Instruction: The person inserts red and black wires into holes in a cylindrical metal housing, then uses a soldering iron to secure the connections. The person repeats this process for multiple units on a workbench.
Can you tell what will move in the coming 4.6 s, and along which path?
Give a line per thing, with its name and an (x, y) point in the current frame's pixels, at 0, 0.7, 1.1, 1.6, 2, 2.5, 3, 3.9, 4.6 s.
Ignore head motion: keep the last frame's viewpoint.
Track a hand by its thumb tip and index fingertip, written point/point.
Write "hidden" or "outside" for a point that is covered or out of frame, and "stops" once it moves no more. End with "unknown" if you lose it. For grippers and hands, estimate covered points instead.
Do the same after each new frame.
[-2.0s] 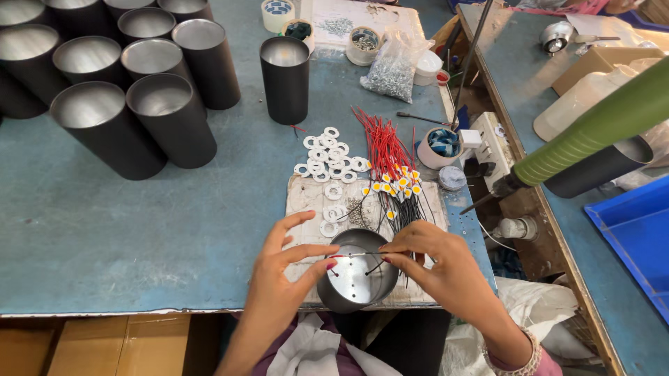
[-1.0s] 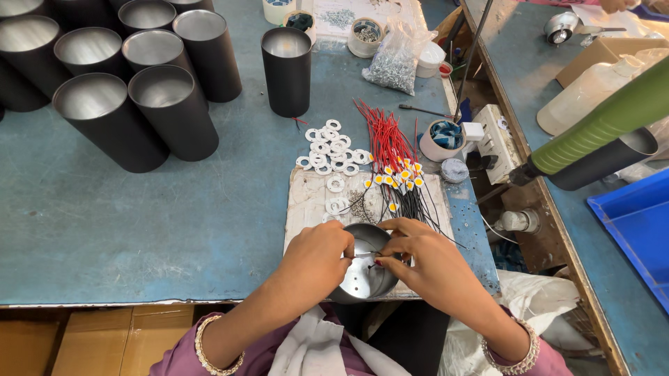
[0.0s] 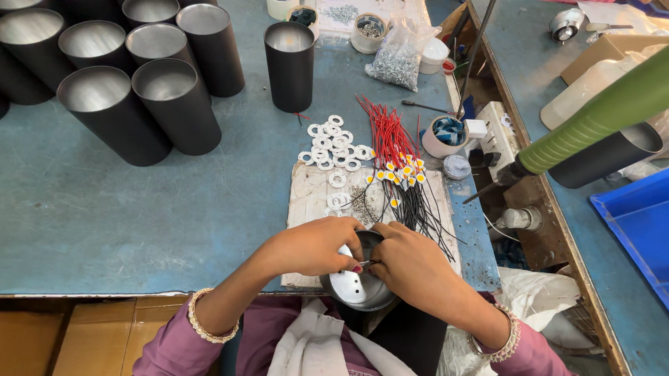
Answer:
left hand: (354, 273)/(357, 264) (356, 260)/(344, 250) (353, 264)/(346, 249) (356, 261)/(351, 250) (348, 255)/(351, 242) (344, 258)/(348, 247) (343, 259)/(345, 252) (354, 263)/(356, 248) (353, 262)/(354, 248)
right hand: (371, 272)/(374, 265) (417, 270)/(387, 249) (397, 268)/(371, 251) (391, 290)/(389, 273) (386, 297)/(385, 275) (381, 302)/(386, 277) (372, 311)/(381, 275) stops

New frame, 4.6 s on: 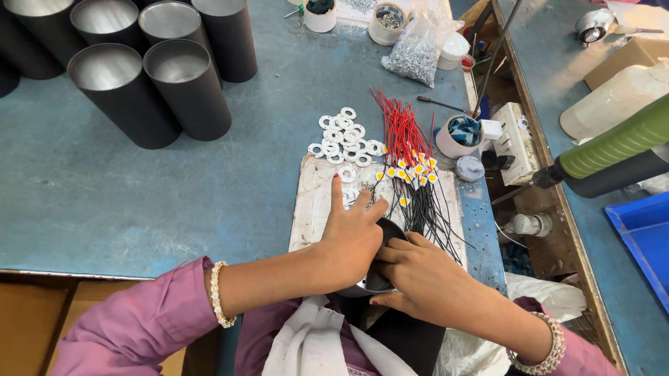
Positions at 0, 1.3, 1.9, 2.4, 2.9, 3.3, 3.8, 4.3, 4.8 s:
black cylindrical metal housing: (376, 263) (373, 266) (374, 266) (375, 267) (373, 267) (374, 267) (387, 274) (377, 273) (373, 268)
left hand: (357, 258)/(359, 244) (357, 258)/(359, 248) (357, 262)/(358, 251) (358, 259)/(361, 250) (360, 262)/(363, 249) (357, 265)/(357, 255) (367, 277)/(371, 251) (365, 277)/(366, 257) (355, 269)/(360, 261)
right hand: (374, 307)/(383, 273) (373, 312)/(373, 269) (372, 313)/(375, 270) (371, 315)/(379, 270) (379, 318)/(372, 277) (385, 318)/(370, 274) (358, 314)/(357, 282) (352, 311)/(357, 265) (350, 310)/(374, 246)

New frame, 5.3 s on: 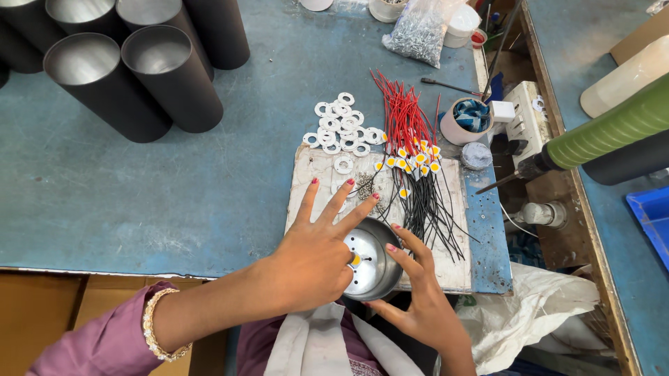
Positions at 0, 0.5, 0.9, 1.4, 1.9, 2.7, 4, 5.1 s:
black cylindrical metal housing: (368, 260) (367, 256) (367, 256) (367, 256) (367, 256) (383, 271) (367, 283) (378, 288)
white plastic ring: hidden hidden (378, 136) (391, 122) hidden hidden hidden hidden
left hand: (339, 278)/(331, 269) (351, 272)/(345, 266) (309, 229)/(308, 239) (322, 242)/(317, 226) (322, 226)/(319, 205) (358, 267)/(366, 250) (344, 269)/(358, 252) (361, 269)/(370, 261)
right hand: (367, 305)/(390, 246) (406, 281)/(410, 252) (382, 144)/(381, 128) (395, 121)/(390, 110) (376, 260)/(365, 244) (384, 255)/(385, 239) (381, 256)/(385, 240) (387, 264)/(392, 247)

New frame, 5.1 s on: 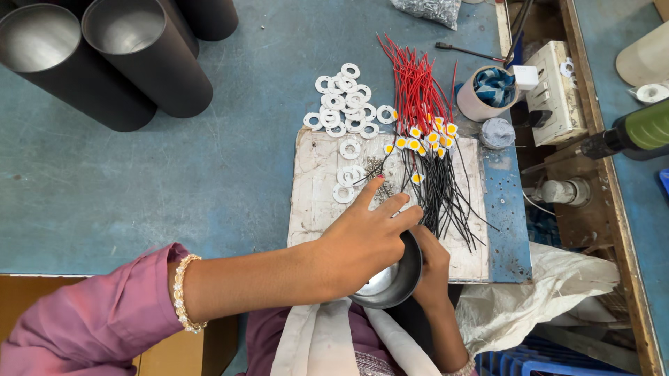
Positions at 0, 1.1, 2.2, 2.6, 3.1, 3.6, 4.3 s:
black cylindrical metal housing: (387, 272) (378, 250) (378, 243) (374, 238) stops
green electric screwdriver: (632, 133) (632, 133) (632, 133) (632, 133) outside outside hidden
left hand: (370, 257)/(379, 248) (348, 242)/(361, 226) (347, 238)/(358, 225) (351, 233)/(359, 222) (350, 230)/(359, 218) (351, 224)/(360, 216) (353, 225)/(360, 215)
right hand: (396, 247)/(401, 229) (401, 191)/(396, 180) (499, 176)/(498, 178) (481, 181)/(479, 174) (488, 200)/(481, 195) (489, 199)/(486, 201) (478, 197)/(493, 198)

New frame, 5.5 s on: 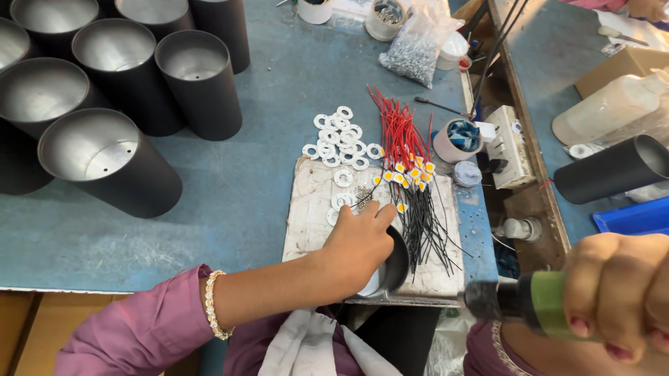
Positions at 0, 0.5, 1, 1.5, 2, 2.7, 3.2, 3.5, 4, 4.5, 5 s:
black cylindrical metal housing: (383, 265) (386, 270) (387, 273) (384, 270) (364, 265) (386, 267) (386, 267) (386, 267) (386, 267) (369, 258) (370, 257)
LED chip with red and black wires: hidden hidden hidden hidden (339, 259) (350, 258) (350, 258) (350, 258) (352, 259) (355, 259) (359, 261)
white plastic ring: hidden hidden hidden hidden (345, 266) (361, 264) stops
green electric screwdriver: (565, 305) (547, 276) (535, 267) (540, 230) (579, 181) (537, 146) (622, 253) (608, 263) (582, 231) (532, 152) (509, 155)
left hand: (361, 264)/(369, 253) (370, 275)/(376, 259) (374, 275)/(378, 263) (364, 266)/(370, 257) (329, 247)/(337, 245) (355, 201)/(358, 191) (398, 290)/(409, 276) (402, 298)/(400, 290) (371, 249)/(368, 236) (392, 290)/(322, 232) (386, 297)/(338, 235)
right hand: (668, 336)/(659, 342) (648, 330)/(548, 257) (619, 336)/(507, 250) (649, 288)/(500, 228) (603, 237)/(502, 181) (548, 190)/(468, 150) outside/(620, 250) outside/(639, 257) outside/(606, 216) (630, 231)/(476, 155) (610, 231)/(455, 182)

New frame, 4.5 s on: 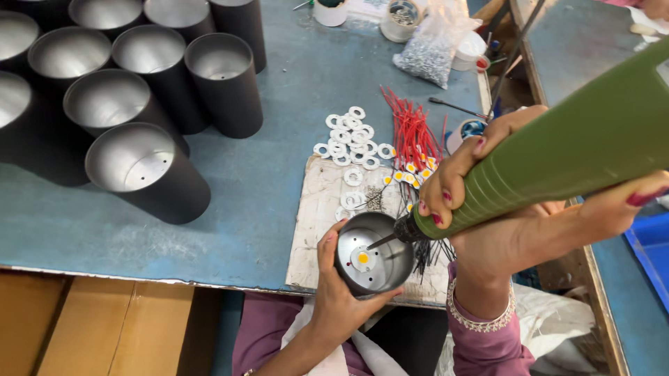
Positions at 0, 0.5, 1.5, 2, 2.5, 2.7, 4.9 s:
green electric screwdriver: (544, 151) (521, 155) (506, 134) (540, 217) (534, 231) (539, 247) (617, 159)
left hand: (401, 291)/(331, 230) (395, 298)/(347, 233) (394, 295)/(349, 231) (397, 296)/(353, 234) (396, 298)/(353, 239) (395, 298)/(351, 237) (164, 198)/(148, 164)
right hand: (636, 229)/(484, 154) (628, 235)/(463, 181) (578, 191)/(432, 183) (624, 281)/(487, 213) (648, 297)/(478, 233) (615, 316)/(459, 237) unknown

